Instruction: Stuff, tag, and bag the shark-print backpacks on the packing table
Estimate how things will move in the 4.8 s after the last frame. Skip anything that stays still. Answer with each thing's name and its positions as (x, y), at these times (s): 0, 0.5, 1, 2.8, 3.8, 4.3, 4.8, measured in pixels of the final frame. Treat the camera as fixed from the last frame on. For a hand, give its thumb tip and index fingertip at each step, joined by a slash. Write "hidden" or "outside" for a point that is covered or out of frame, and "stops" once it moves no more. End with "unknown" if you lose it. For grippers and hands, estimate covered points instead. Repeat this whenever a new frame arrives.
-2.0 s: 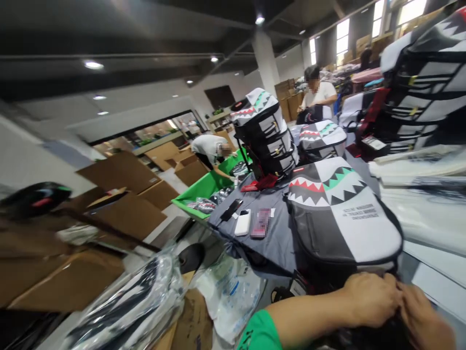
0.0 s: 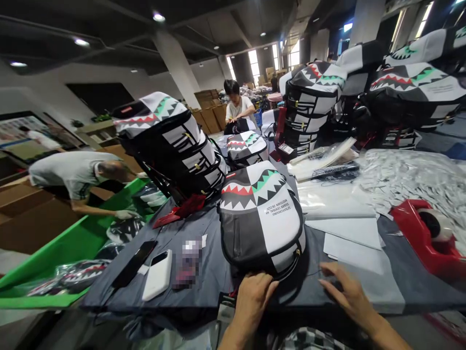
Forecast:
thin white wrapping paper sheet: (368, 274) (361, 273) (301, 313) (295, 306) (283, 299) (281, 291) (280, 293)
left hand: (276, 283)/(271, 288) (287, 303)/(289, 291) (301, 318)/(305, 313) (279, 298)/(276, 286) (277, 295)/(274, 288) (278, 298)/(271, 291) (264, 292)/(267, 286)
right hand: (325, 280)/(320, 266) (344, 275)/(351, 282) (300, 315)/(292, 297) unknown

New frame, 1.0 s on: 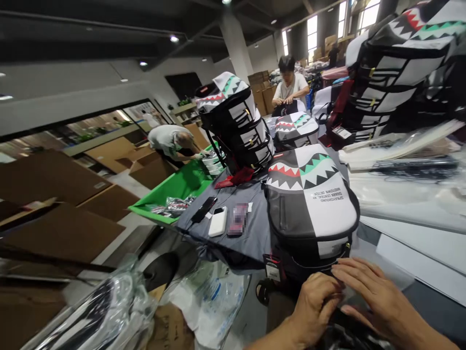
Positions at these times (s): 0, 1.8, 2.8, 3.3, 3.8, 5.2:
black and white shark-print backpack: (310, 206) (312, 202) (310, 208) (308, 201) (312, 204) (310, 188)
thin white wrapping paper sheet: (349, 297) (335, 289) (325, 278) (321, 271) (321, 272) (327, 229)
left hand: (344, 302)/(347, 300) (316, 276)/(313, 265) (313, 273)/(311, 266) (314, 276)/(307, 267) (301, 266)/(304, 262) (301, 220)/(295, 222)

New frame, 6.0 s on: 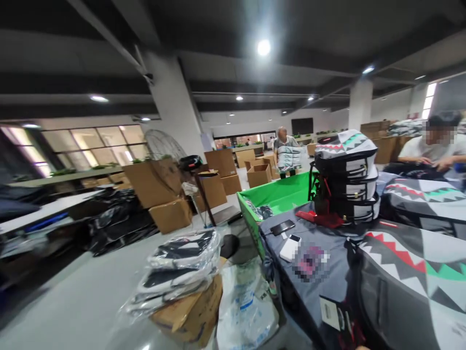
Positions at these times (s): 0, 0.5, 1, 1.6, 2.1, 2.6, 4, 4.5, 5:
black and white shark-print backpack: (419, 287) (431, 299) (446, 315) (445, 330) (443, 334) (441, 326) (448, 323) (457, 333) outside

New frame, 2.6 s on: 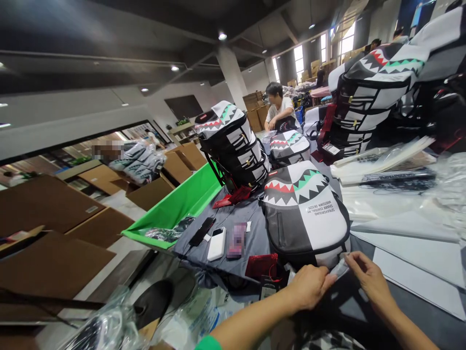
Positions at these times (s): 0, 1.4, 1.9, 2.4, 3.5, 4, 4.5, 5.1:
black and white shark-print backpack: (304, 214) (307, 210) (309, 212) (312, 214) (309, 215) (312, 216) stops
thin white wrapping paper sheet: (338, 271) (321, 273) (333, 273) (347, 272) (363, 265) (364, 266) stops
piece of clear tape: hidden hidden hidden hidden outside outside (359, 284) (355, 281)
left hand: (332, 276)/(326, 283) (305, 274)/(306, 271) (232, 247)/(233, 235) unknown

